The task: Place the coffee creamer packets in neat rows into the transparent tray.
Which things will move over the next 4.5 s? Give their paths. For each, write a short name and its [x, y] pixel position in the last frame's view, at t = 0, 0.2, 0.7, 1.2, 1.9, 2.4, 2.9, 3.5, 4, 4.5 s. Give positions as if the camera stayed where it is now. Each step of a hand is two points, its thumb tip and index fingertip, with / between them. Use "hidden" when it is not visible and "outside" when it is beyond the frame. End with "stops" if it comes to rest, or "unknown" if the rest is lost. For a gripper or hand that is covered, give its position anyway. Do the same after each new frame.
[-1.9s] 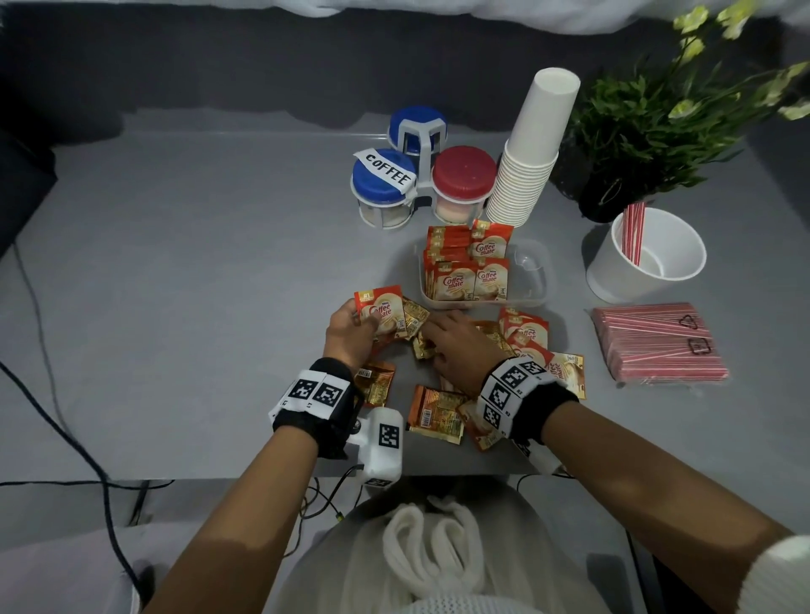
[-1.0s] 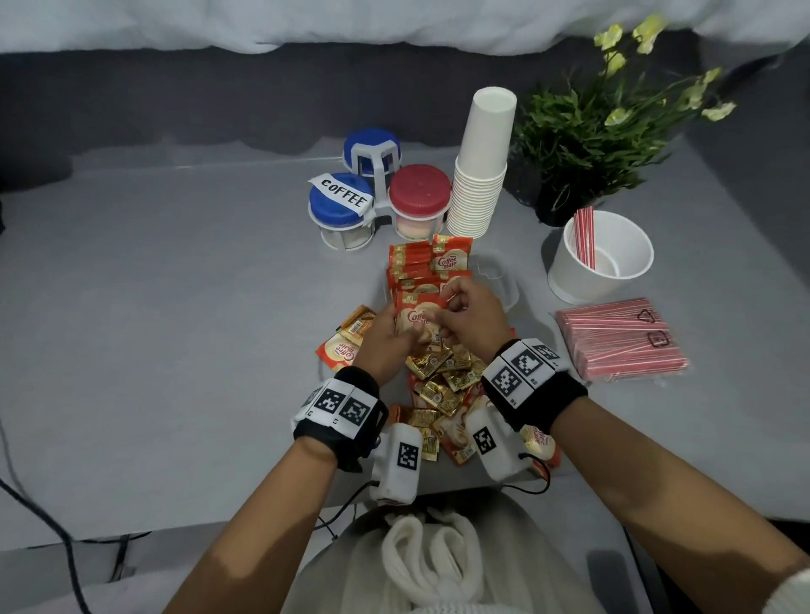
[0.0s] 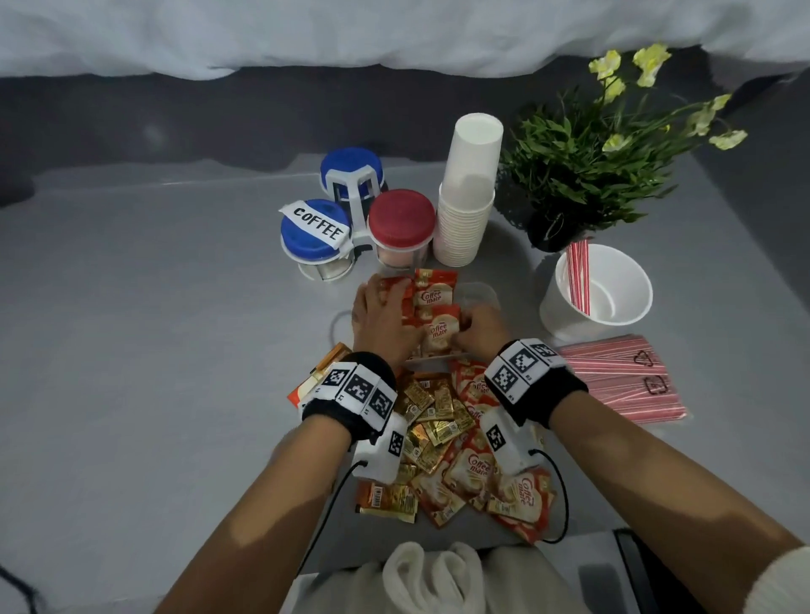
orange Coffee-mate creamer packet: hidden hidden hidden hidden [385, 393] [381, 395] [379, 373] [368, 368] [355, 369] [373, 359]
orange Coffee-mate creamer packet: hidden hidden hidden hidden hidden hidden hidden hidden [403, 393] [415, 369]
orange Coffee-mate creamer packet: [332, 361] [332, 361] [332, 361] [332, 361] [353, 367] [336, 364] stops
left hand: [422, 326]/[404, 275] [422, 332]/[405, 283] [426, 339]/[406, 279] [422, 330]/[402, 276] [354, 389]/[354, 362] [375, 416]/[375, 357] [372, 383]/[378, 379] [375, 385]/[373, 368] [360, 378]/[358, 355] [376, 367]/[379, 354]
right hand: [452, 337]/[447, 338] [449, 321]/[449, 320] [448, 313]/[460, 281] [454, 310]/[473, 272] [389, 413]/[386, 369] [390, 381]/[382, 371] [392, 354]/[387, 364] [406, 365]/[397, 357] [418, 407]/[405, 389] [414, 359]/[422, 350]

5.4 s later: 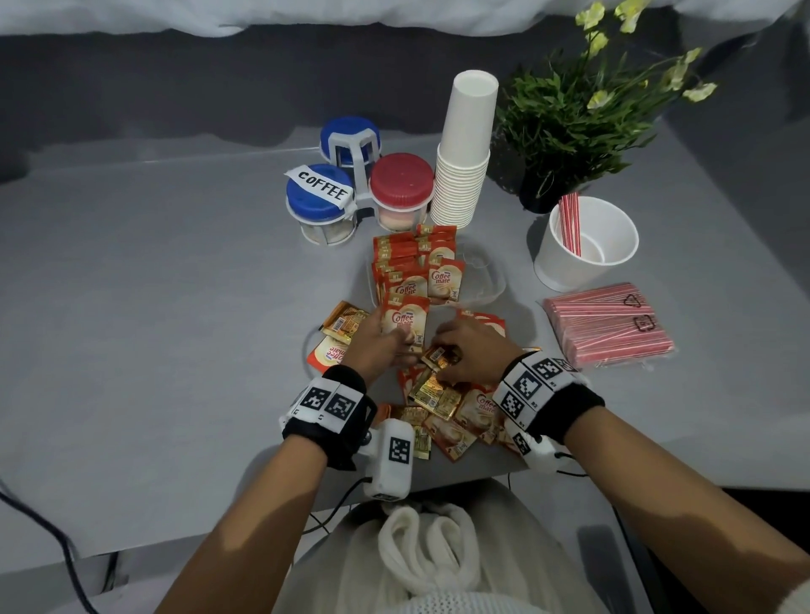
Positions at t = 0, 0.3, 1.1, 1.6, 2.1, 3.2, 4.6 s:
orange Coffee-mate creamer packet: [405, 322] [402, 321] [409, 303] hidden hidden hidden hidden
orange Coffee-mate creamer packet: [439, 358] [439, 363] [446, 320] [436, 305] [451, 278] [442, 275] [446, 283]
left hand: [407, 324]/[407, 310] [405, 323]/[403, 309] [410, 309]/[415, 299] [430, 304]/[428, 291] [452, 275]/[436, 260] [424, 288]/[411, 261] [325, 310]/[328, 302]
right hand: [433, 372]/[435, 346] [442, 377]/[435, 349] [443, 322]/[445, 305] [443, 310]/[454, 290] [455, 289]/[456, 274] [452, 269]/[450, 252] [355, 323]/[345, 321]

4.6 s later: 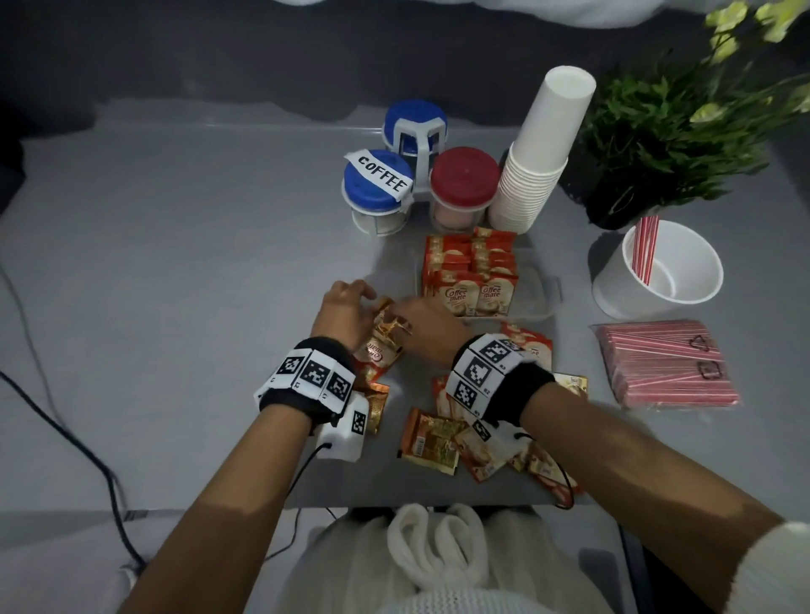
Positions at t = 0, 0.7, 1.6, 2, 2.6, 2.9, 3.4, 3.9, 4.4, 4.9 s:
orange Coffee-mate creamer packet: [385, 324] [371, 317] [335, 311] [320, 325] [330, 322] hidden hidden hidden hidden hidden
orange Coffee-mate creamer packet: [378, 352] [378, 352] [370, 359] [382, 358] [361, 327] [326, 344] [311, 358] [366, 333] [425, 306] [458, 293]
orange Coffee-mate creamer packet: [373, 405] [373, 405] [373, 405] [373, 405] [373, 405] [373, 405] [348, 412] [416, 341] [459, 304] [490, 296]
left hand: [367, 304]/[370, 296] [368, 318]/[373, 300] [341, 320]/[339, 322] [324, 332]/[325, 323] [346, 319]/[353, 316] [327, 340]/[330, 331] [312, 356]/[312, 346] [366, 328]/[370, 318] [433, 301]/[436, 290] [474, 287]/[477, 278]
right hand: [397, 324]/[386, 319] [386, 307]/[387, 303] [374, 350]/[358, 316] [392, 352]/[386, 334] [368, 327]/[384, 329] [368, 349]/[367, 352] [358, 434]/[349, 387] [398, 347]/[408, 346] [471, 287]/[477, 295] [499, 277]/[514, 270]

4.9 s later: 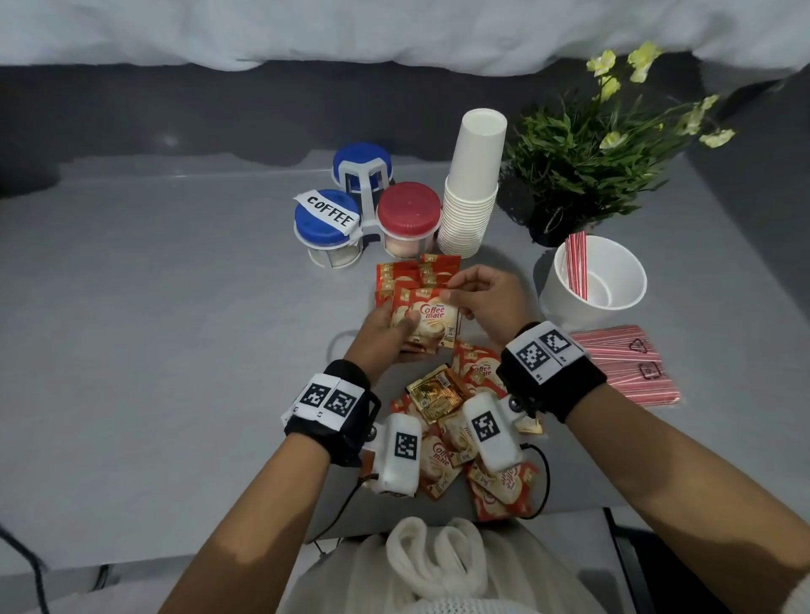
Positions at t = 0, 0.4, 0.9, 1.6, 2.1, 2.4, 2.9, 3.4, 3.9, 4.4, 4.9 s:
orange Coffee-mate creamer packet: [404, 317] [421, 299] [416, 315] [410, 317] [413, 315] [412, 316] [409, 319] stops
orange Coffee-mate creamer packet: [434, 317] [442, 304] [456, 306] [444, 316] [442, 315] [437, 318] [434, 318] [443, 317] stops
left hand: [418, 310]/[423, 300] [432, 291]/[435, 278] [418, 297]/[408, 275] [406, 316]/[395, 297] [423, 320]/[395, 271] [422, 298]/[412, 275] [420, 298]/[412, 276] [416, 319]/[389, 266] [406, 326]/[399, 276] [414, 326]/[387, 273] [415, 332]/[411, 323]
right hand: [440, 298]/[451, 290] [452, 300]/[456, 286] [463, 307]/[464, 295] [446, 320]/[446, 312] [439, 309]/[458, 265] [445, 308]/[437, 259] [444, 302]/[440, 257] [455, 294]/[474, 257] [445, 324]/[454, 276] [443, 315]/[462, 273] [449, 350]/[453, 345]

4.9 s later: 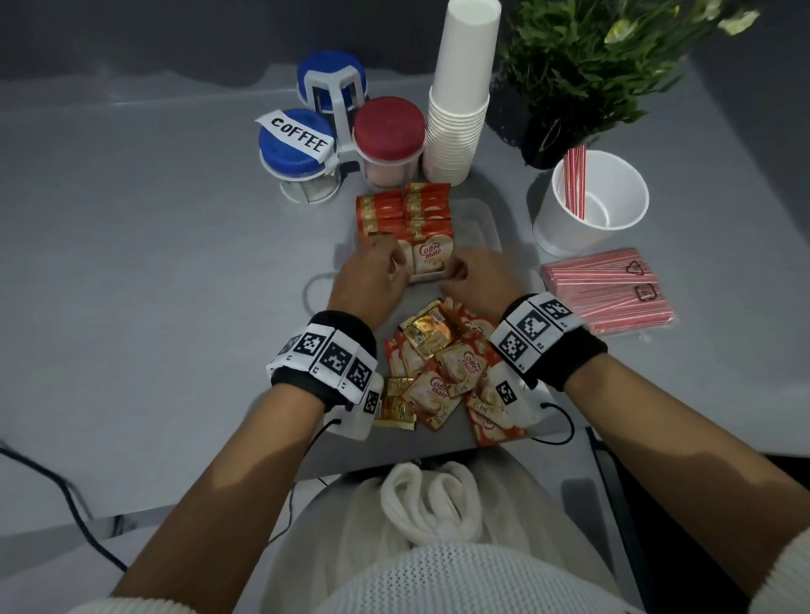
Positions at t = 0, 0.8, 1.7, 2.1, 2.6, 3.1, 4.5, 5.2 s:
orange Coffee-mate creamer packet: [429, 329] [435, 299] [460, 343] [463, 352] [471, 323] [464, 316] hidden hidden
orange Coffee-mate creamer packet: hidden hidden [495, 389] [507, 374] [541, 329] [519, 338] [448, 339] [448, 323]
orange Coffee-mate creamer packet: hidden hidden [521, 335] [521, 335] hidden hidden [507, 332] [513, 311]
left hand: [405, 267]/[400, 257] [434, 334]/[419, 284] [461, 348]/[461, 349] [460, 357]/[461, 345] [471, 341]/[475, 330] [476, 318]/[480, 322] [447, 339]/[455, 329] [447, 326]/[455, 314]
right hand: [442, 284]/[445, 279] [440, 283]/[452, 269] [486, 402]/[500, 363] [489, 388]/[514, 361] [525, 323]/[538, 316] [513, 339]/[520, 313] [506, 385]/[516, 334] [511, 312]/[510, 306]

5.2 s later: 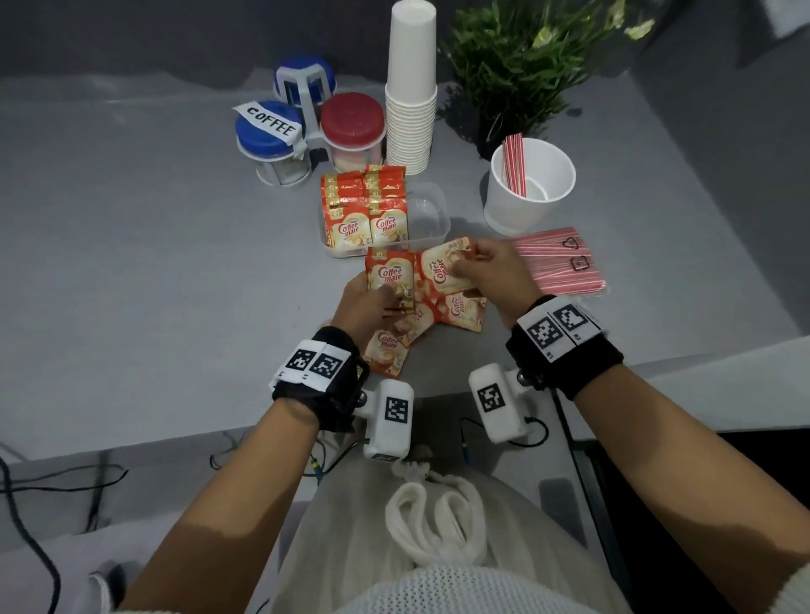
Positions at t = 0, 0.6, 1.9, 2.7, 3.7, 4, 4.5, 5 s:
orange Coffee-mate creamer packet: [391, 276] [373, 230] hidden hidden hidden hidden hidden hidden
orange Coffee-mate creamer packet: [448, 265] [406, 225] [425, 180] [420, 194] [423, 205] stops
orange Coffee-mate creamer packet: hidden [423, 297] [423, 297] [423, 297] [419, 292] [421, 298] [409, 264] [402, 255]
left hand: [393, 282]/[402, 273] [378, 225]/[394, 220] [408, 199]/[394, 153] [397, 222]/[385, 160] [411, 323]/[402, 264] [410, 322]/[399, 288] [410, 262]/[407, 250] [402, 250]/[405, 244]
right hand: [447, 266]/[445, 260] [415, 221]/[408, 250] [437, 179]/[441, 173] [429, 198]/[437, 201] [416, 295]/[427, 270] [423, 312]/[427, 285] [449, 276]/[453, 261] [456, 310]/[466, 297]

